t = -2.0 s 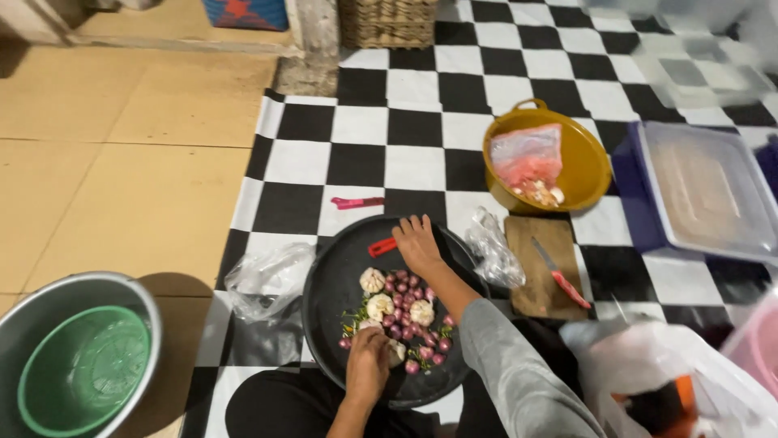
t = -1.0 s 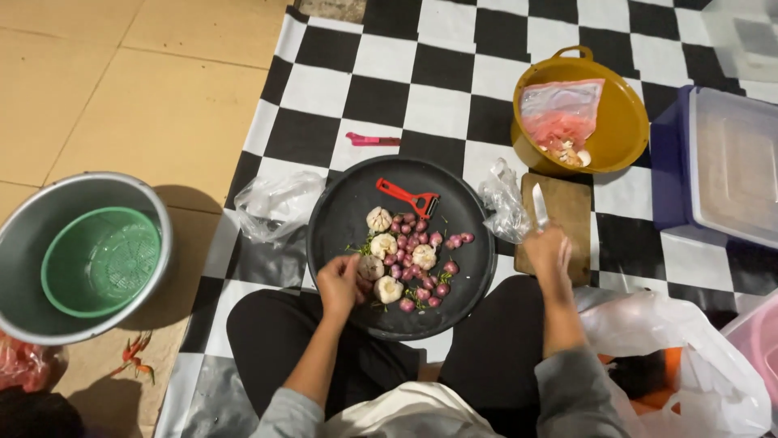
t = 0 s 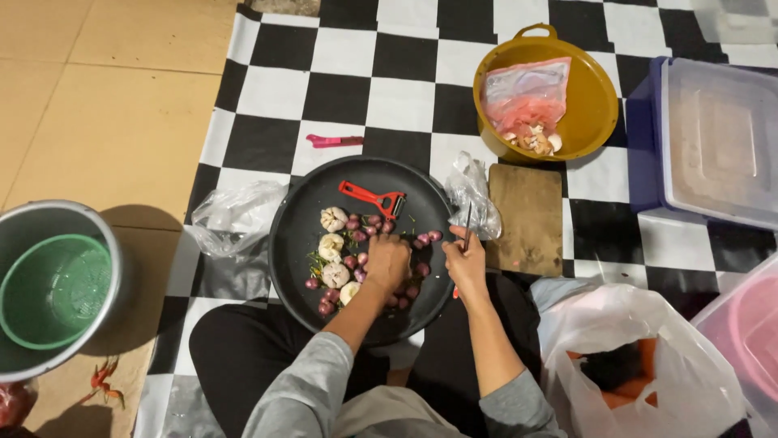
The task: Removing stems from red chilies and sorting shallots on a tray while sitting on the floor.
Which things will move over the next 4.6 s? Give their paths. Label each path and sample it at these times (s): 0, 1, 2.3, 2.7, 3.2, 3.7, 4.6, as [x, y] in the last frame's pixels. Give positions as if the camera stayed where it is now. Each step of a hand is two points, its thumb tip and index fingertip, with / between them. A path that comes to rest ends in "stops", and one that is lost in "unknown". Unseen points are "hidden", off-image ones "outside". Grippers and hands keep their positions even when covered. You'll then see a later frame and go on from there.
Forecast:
red-handled paring knife: [464, 247] [389, 264] [359, 282] [358, 297] [362, 291] [362, 287] [388, 308]
small purple shallot: hidden [372, 262] [354, 254] [352, 258] [351, 256] [354, 260] [368, 259]
left hand: [411, 252]/[404, 252] [379, 271]/[378, 256] [351, 261]/[348, 245] [354, 263]/[348, 247] [353, 261]/[348, 248] [358, 261]/[353, 250] [368, 263]/[365, 247]
right hand: [448, 243]/[451, 231] [377, 258]/[385, 246] [363, 278]/[357, 252] [362, 288]/[356, 262] [366, 287]/[358, 262] [367, 280]/[359, 264] [388, 268]/[383, 265]

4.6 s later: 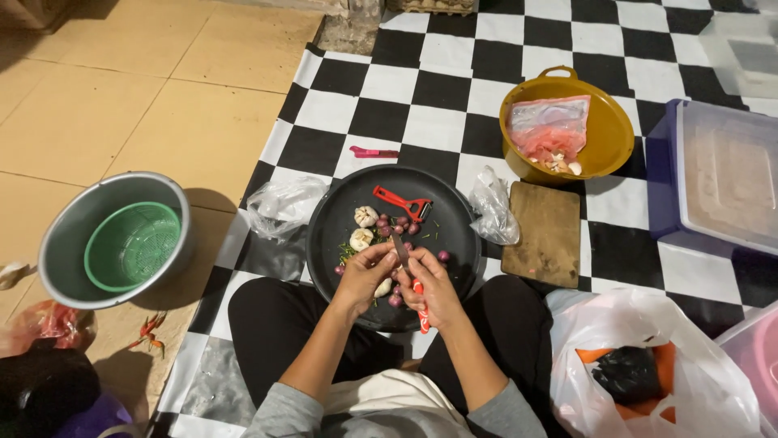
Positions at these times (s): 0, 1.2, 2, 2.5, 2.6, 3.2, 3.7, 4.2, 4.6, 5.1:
red-handled paring knife: [412, 279] [395, 260] [409, 269] [419, 262] [417, 262] [393, 260] [412, 278] [415, 273] stops
right hand: [414, 259]/[409, 256] [395, 268]/[390, 247] [411, 256]/[405, 255] [422, 250]/[414, 244] [418, 252]/[412, 247] [392, 269]/[388, 249] [411, 258]/[403, 248] [417, 255]/[409, 246] stops

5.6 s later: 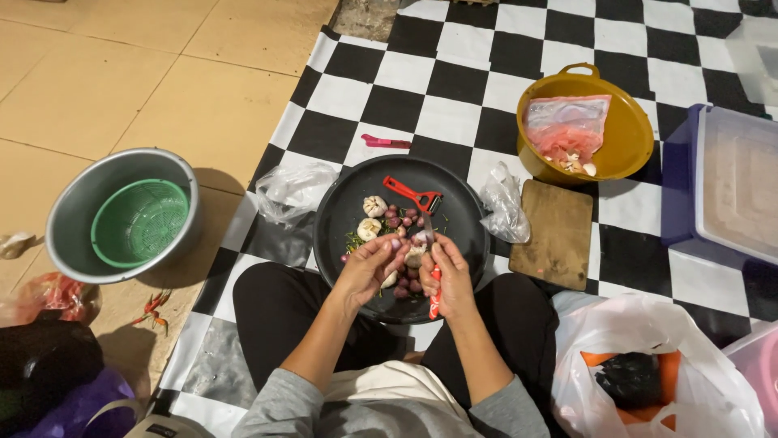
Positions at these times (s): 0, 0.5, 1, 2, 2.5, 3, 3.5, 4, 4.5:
red-handled paring knife: [433, 262] [442, 265] [441, 270] [425, 253] [412, 246] [411, 248] [412, 248] [417, 249] [424, 259]
small purple shallot: [396, 243] [341, 225] hidden hidden hidden hidden hidden hidden hidden
left hand: [390, 242]/[397, 234] [336, 215]/[334, 214] [345, 223]/[346, 219] [408, 245]/[409, 223] [402, 243]/[403, 225] [400, 243]/[405, 226] [407, 244]/[413, 228] [408, 246]/[412, 231] [403, 239]/[411, 231]
right hand: [437, 246]/[431, 235] [444, 247]/[444, 242] [442, 249]/[440, 243] [424, 252]/[422, 236] [410, 260]/[408, 236] [409, 260]/[405, 238] [411, 256]/[407, 240] [419, 252]/[414, 241] [431, 249]/[425, 239]

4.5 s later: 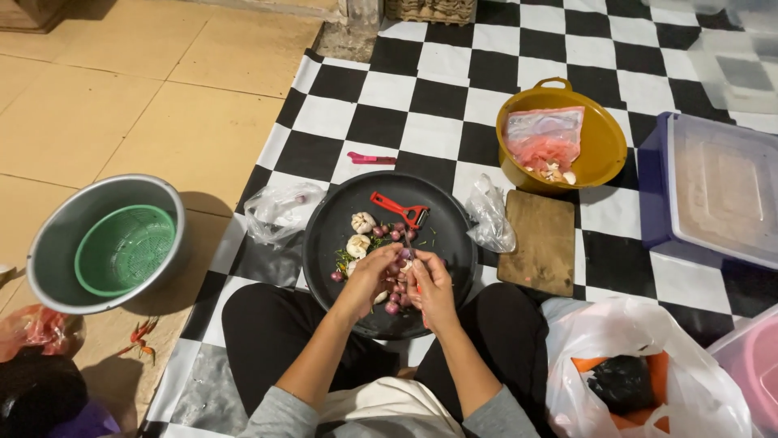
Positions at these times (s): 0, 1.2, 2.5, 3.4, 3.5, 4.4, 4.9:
red-handled paring knife: [412, 273] [416, 274] [413, 283] [418, 278] [419, 278] [415, 280] [422, 287]
small purple shallot: [405, 254] [396, 253] [389, 255] [384, 247] [382, 247] [383, 250] hidden
left hand: [390, 254]/[399, 245] [392, 255]/[397, 247] [384, 252]/[386, 246] [380, 251]/[382, 236] [379, 251]/[382, 235] [375, 246]/[383, 247] [275, 206]/[289, 210]

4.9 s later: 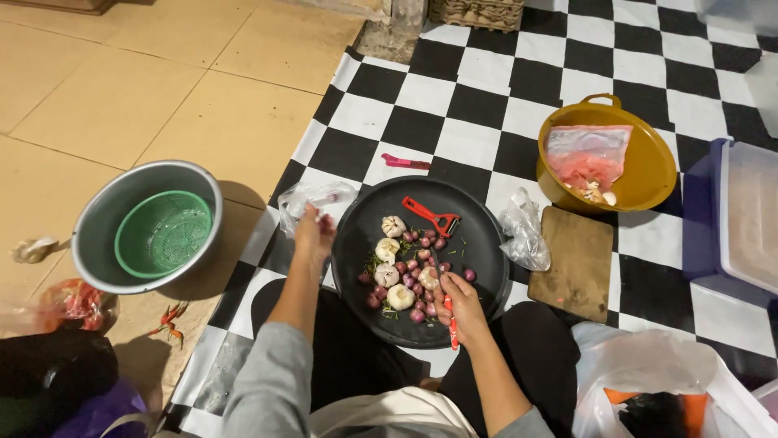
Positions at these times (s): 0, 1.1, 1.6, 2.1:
red-handled paring knife: [446, 299] [424, 278] stops
left hand: [304, 204]/[317, 209] [414, 268]/[415, 250] stops
right hand: [445, 277]/[435, 274] [422, 288]/[420, 264] [422, 285]/[419, 266] [431, 280]/[425, 269]

